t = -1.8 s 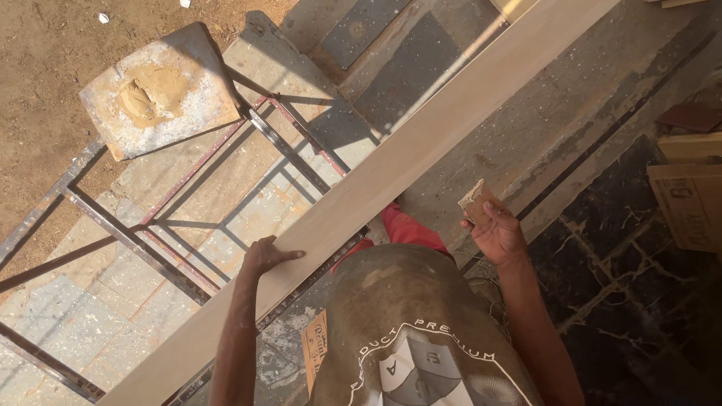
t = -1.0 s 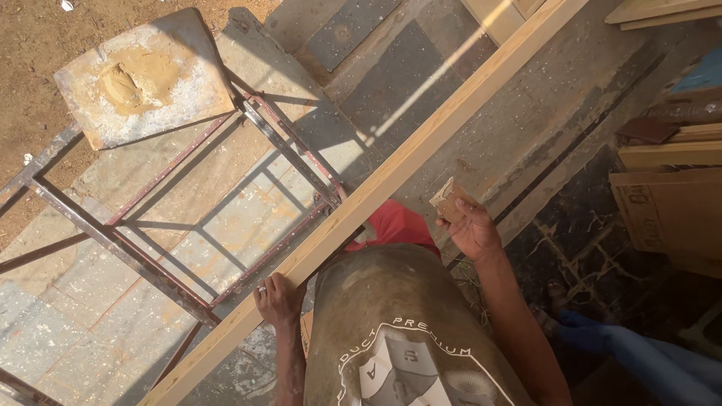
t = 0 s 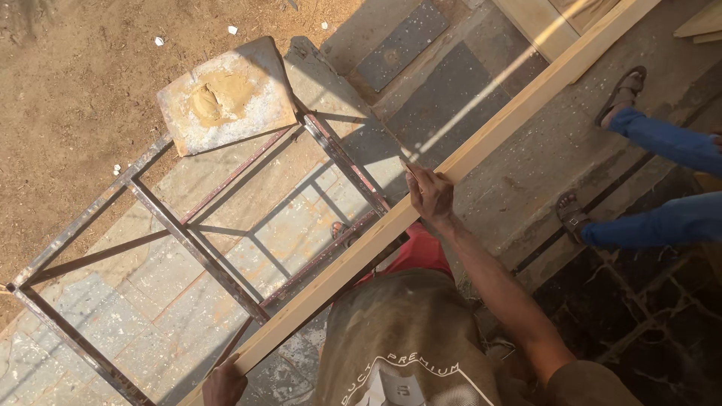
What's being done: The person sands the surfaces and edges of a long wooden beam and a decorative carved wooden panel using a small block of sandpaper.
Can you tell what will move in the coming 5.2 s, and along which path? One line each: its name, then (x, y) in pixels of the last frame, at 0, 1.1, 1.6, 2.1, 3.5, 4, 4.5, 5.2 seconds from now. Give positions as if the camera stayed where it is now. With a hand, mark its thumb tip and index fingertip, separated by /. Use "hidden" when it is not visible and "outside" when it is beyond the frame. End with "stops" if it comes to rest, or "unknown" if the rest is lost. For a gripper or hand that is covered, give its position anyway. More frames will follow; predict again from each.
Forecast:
long wooden beam: (372, 242) (315, 288) (359, 260) stops
square board with yellow putty: (227, 97) (227, 97) (227, 97) (234, 102) outside outside outside outside
small flat putty scraper: (408, 168) (254, 140) (303, 158) (443, 260) outside outside outside outside
left hand: (237, 364)/(237, 341) (263, 306)/(231, 284) (201, 152)/(208, 154) (199, 150)/(206, 148) outside outside outside outside
right hand: (410, 170)/(409, 160) (266, 143)/(260, 136) (308, 158)/(308, 156) (453, 262)/(448, 252) outside outside outside outside

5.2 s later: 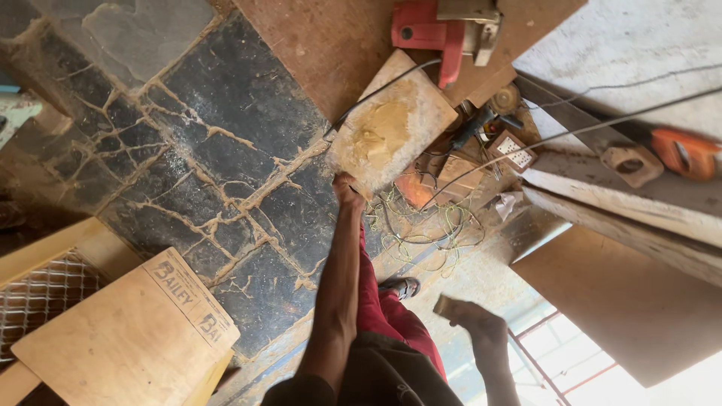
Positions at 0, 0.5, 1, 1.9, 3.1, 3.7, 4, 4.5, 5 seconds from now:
long wooden beam: (607, 383) (607, 383) (607, 383) (607, 383) (617, 400) (613, 380) (622, 376) (619, 372) (614, 373)
square board with yellow putty: (390, 124) (431, 141) hidden hidden hidden hidden hidden hidden hidden
small flat putty scraper: (450, 308) (588, 405) outside outside outside outside outside outside outside
left hand: (353, 174)/(349, 151) (455, 271)/(436, 242) (492, 404)/(495, 386) outside outside outside outside outside outside
right hand: (462, 313)/(454, 307) outside/(592, 394) outside outside outside outside outside outside outside

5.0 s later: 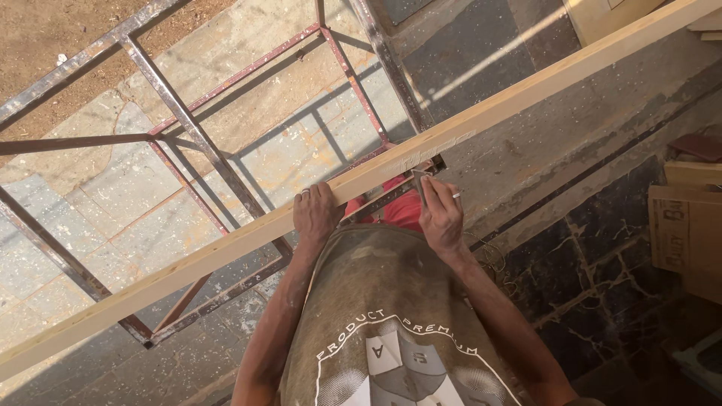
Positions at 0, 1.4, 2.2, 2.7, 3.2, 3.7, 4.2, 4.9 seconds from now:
long wooden beam: (344, 187) (384, 174) (432, 147) (419, 149) (393, 168) (371, 180) (391, 183) (469, 123)
small flat putty scraper: (421, 182) (512, 159) (574, 107) (538, 95) (506, 159) (501, 140) (471, 172) outside
left hand: (338, 197)/(325, 195) (343, 199)/(323, 198) (344, 199)/(324, 198) (342, 203)/(322, 200) (344, 202)/(324, 197) (341, 196)/(324, 194) (349, 202)/(322, 197) (361, 177)/(323, 170)
right hand: (426, 190)/(429, 175) (515, 161)/(515, 151) (566, 115)/(577, 98) (539, 104)/(543, 88) (506, 160)/(502, 149) (503, 149)/(505, 133) (481, 173)/(475, 164) outside

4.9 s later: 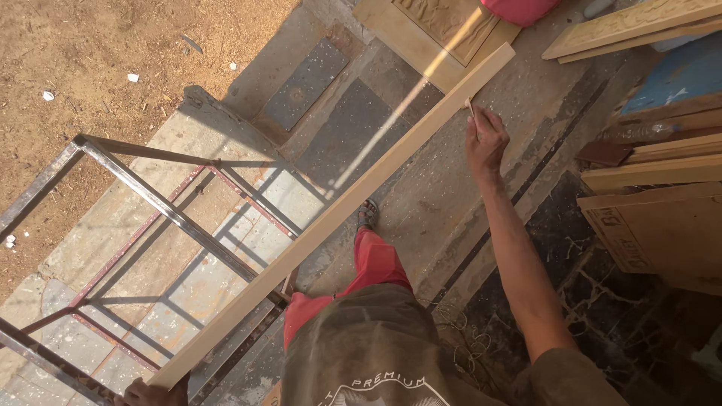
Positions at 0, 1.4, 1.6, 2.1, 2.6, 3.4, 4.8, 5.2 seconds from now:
long wooden beam: (226, 319) (216, 349) (214, 351) (217, 341) (227, 331) stops
small flat putty scraper: (472, 113) (287, 281) (295, 272) (298, 276) (455, 116) (451, 108) (477, 87) (428, 134)
left hand: (194, 360)/(140, 376) (186, 364)/(153, 382) (187, 363)/(156, 382) (184, 361)/(159, 380) (191, 362)/(160, 388) (183, 355)/(158, 382) (189, 356)/(156, 384) (181, 364)/(153, 391)
right hand: (468, 128)/(470, 113) (296, 294)/(290, 279) (295, 280)/(293, 270) (298, 274)/(296, 272) (452, 133)/(453, 117) (453, 116)/(454, 108) (478, 96)/(478, 85) (433, 144)/(429, 130)

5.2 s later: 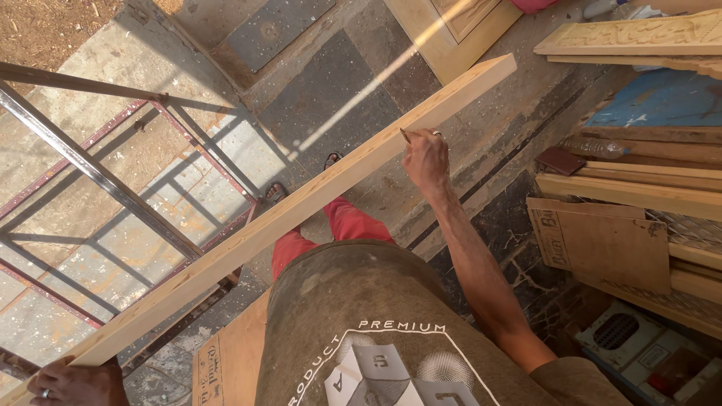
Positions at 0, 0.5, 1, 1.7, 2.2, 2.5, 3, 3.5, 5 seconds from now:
long wooden beam: (164, 303) (156, 312) (158, 302) (133, 316) (28, 395) outside (27, 398) (31, 395) (18, 404)
small flat putty scraper: (406, 136) (418, 197) (423, 224) (381, 283) (294, 339) (216, 370) (159, 340) (138, 344) (113, 371)
left hand: (99, 340)/(63, 370) (110, 324)/(69, 355) (122, 336)/(60, 358) (109, 359)/(54, 363) outside outside outside outside outside
right hand: (409, 148)/(409, 132) (419, 192)/(413, 188) (428, 221)/(424, 214) (387, 285)/(386, 273) (300, 338)/(291, 334) (216, 372)/(213, 361) (169, 340)/(156, 336) (151, 348)/(132, 344) (115, 374)/(120, 364)

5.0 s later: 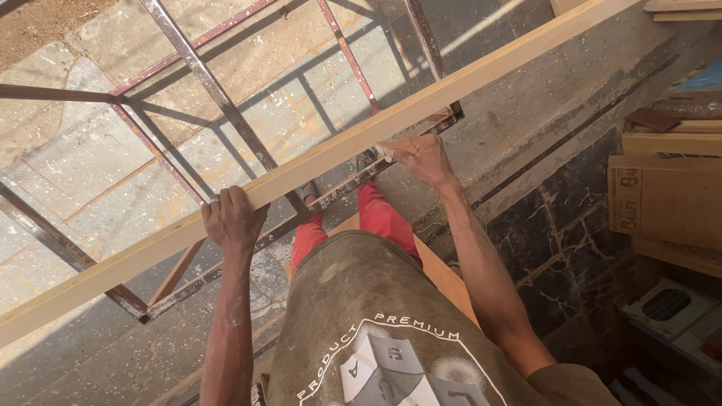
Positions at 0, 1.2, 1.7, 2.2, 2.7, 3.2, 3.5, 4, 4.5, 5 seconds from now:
long wooden beam: (299, 171) (253, 200) (241, 203) (241, 201) (246, 201) (257, 196) (261, 191) (254, 193) (236, 215) (245, 211)
small flat putty scraper: (396, 150) (295, 196) (323, 175) (270, 196) (366, 170) (347, 180) (386, 129) (342, 197) (301, 250) (332, 218)
left hand: (261, 195)/(243, 202) (193, 242)/(158, 227) (180, 242)/(155, 238) (180, 244)/(162, 242) (187, 243)/(162, 242) (191, 241)/(163, 246) (191, 240)/(162, 245) (187, 241)/(161, 241) (178, 267)/(120, 249) (209, 344)/(156, 351)
right hand: (402, 150)/(401, 146) (308, 200)/(293, 187) (326, 182)/(322, 169) (276, 206)/(271, 193) (366, 182)/(367, 166) (361, 188)/(357, 170) (387, 142)/(389, 126) (340, 200)/(339, 189) (301, 248)/(295, 237) (328, 222)/(325, 210)

